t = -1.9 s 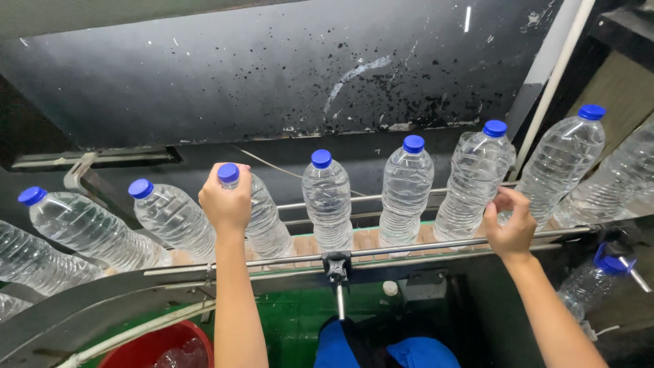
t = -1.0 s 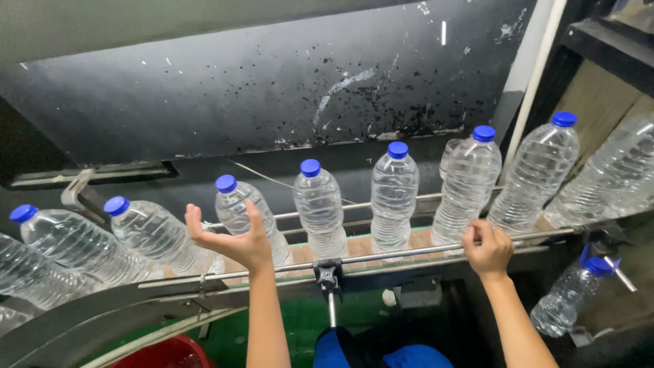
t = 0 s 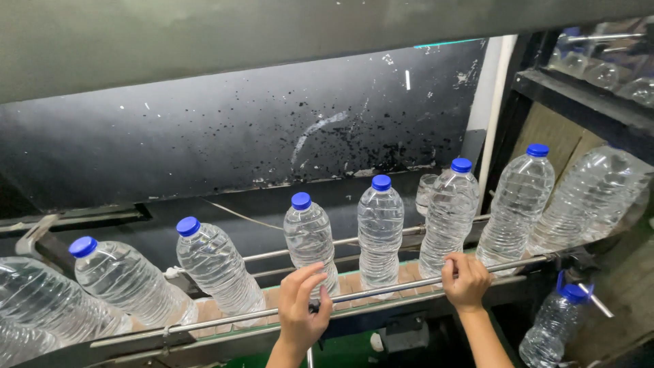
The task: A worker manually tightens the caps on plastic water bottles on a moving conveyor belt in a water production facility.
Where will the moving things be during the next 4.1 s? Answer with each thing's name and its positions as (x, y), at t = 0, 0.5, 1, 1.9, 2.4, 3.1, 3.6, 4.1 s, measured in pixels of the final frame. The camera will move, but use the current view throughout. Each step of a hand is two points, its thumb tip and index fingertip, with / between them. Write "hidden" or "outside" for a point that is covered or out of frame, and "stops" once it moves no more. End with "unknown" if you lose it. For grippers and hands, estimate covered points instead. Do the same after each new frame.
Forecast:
left hand: (323, 286)/(324, 276) (332, 272)/(332, 280) (328, 268)/(327, 282) (340, 270)/(335, 280) stops
right hand: (452, 259)/(446, 258) (453, 261)/(448, 261) (452, 259)/(447, 260) (454, 258)/(449, 258) (453, 260)/(449, 260) (393, 200)/(425, 176) (451, 189)/(470, 171) (491, 182)/(523, 166)

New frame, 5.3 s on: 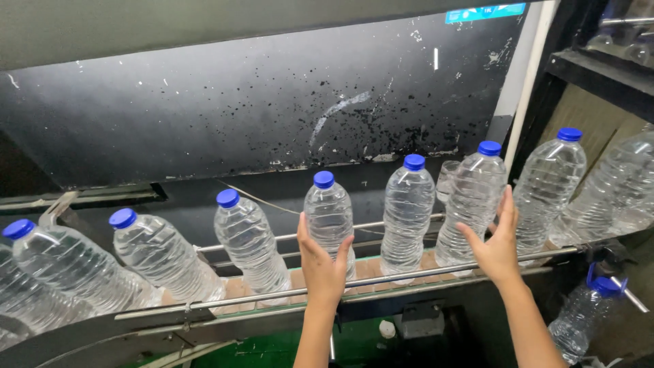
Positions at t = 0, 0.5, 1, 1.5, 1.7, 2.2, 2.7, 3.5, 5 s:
left hand: (350, 238)/(302, 216) (361, 246)/(341, 218) (360, 257)/(360, 247) (329, 246)/(312, 237) (335, 237)/(290, 228) (367, 245)/(330, 215) (374, 269)/(357, 286) (373, 263)/(368, 251) (322, 237)/(278, 229)
right hand: (461, 225)/(509, 188) (475, 245)/(488, 232) (454, 258)/(455, 250) (454, 259)/(452, 250) (454, 260)/(452, 252) (453, 259)/(449, 254) stops

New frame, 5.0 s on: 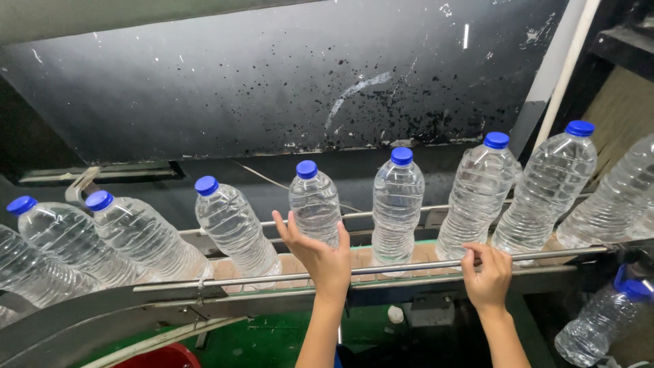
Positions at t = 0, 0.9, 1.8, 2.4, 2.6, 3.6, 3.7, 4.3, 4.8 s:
clear water bottle with blue cap: (148, 239) (148, 239) (335, 226) (372, 218) (386, 213) (485, 192) stops
clear water bottle with blue cap: hidden (240, 229) (240, 229) (240, 229) (240, 229) (345, 223) (354, 218) (405, 223) (603, 184)
clear water bottle with blue cap: hidden hidden (164, 239) (164, 239) (164, 239) (164, 239) (164, 239) (164, 239) (365, 215)
left hand: (339, 224)/(295, 213) (238, 208)/(212, 199) (367, 217)/(350, 199) (397, 196)/(373, 176) (419, 197)/(382, 168) (356, 208)/(342, 182) (368, 210)/(353, 187) (410, 200)/(377, 158) (389, 214)/(359, 166)
right hand: (470, 251)/(464, 247) (470, 251)/(465, 247) (331, 192)/(327, 180) (363, 166)/(370, 175) (378, 158)/(383, 169) (309, 187)/(332, 167) (322, 188)/(344, 170) (391, 161)/(407, 167) (336, 167)/(353, 154)

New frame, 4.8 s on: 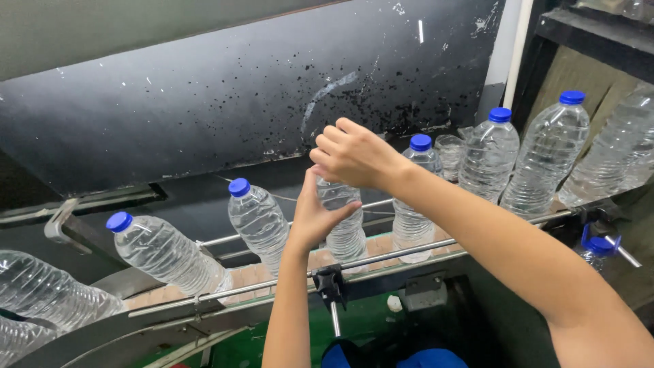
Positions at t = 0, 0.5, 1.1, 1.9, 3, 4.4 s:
clear water bottle with blue cap: (341, 213) (391, 207) (436, 197) (483, 177) hidden hidden
clear water bottle with blue cap: hidden hidden hidden hidden (118, 263) (173, 254)
left hand: (368, 209)/(334, 166) (413, 196)/(379, 155) (421, 202)/(403, 169) (183, 220)/(173, 211) (211, 208)/(210, 205) (145, 208)/(122, 210)
right hand: (311, 170)/(327, 156) (358, 157)/(386, 156) (423, 141)/(441, 145) (501, 110)/(494, 113) (462, 224)/(460, 227) (458, 224)/(457, 229)

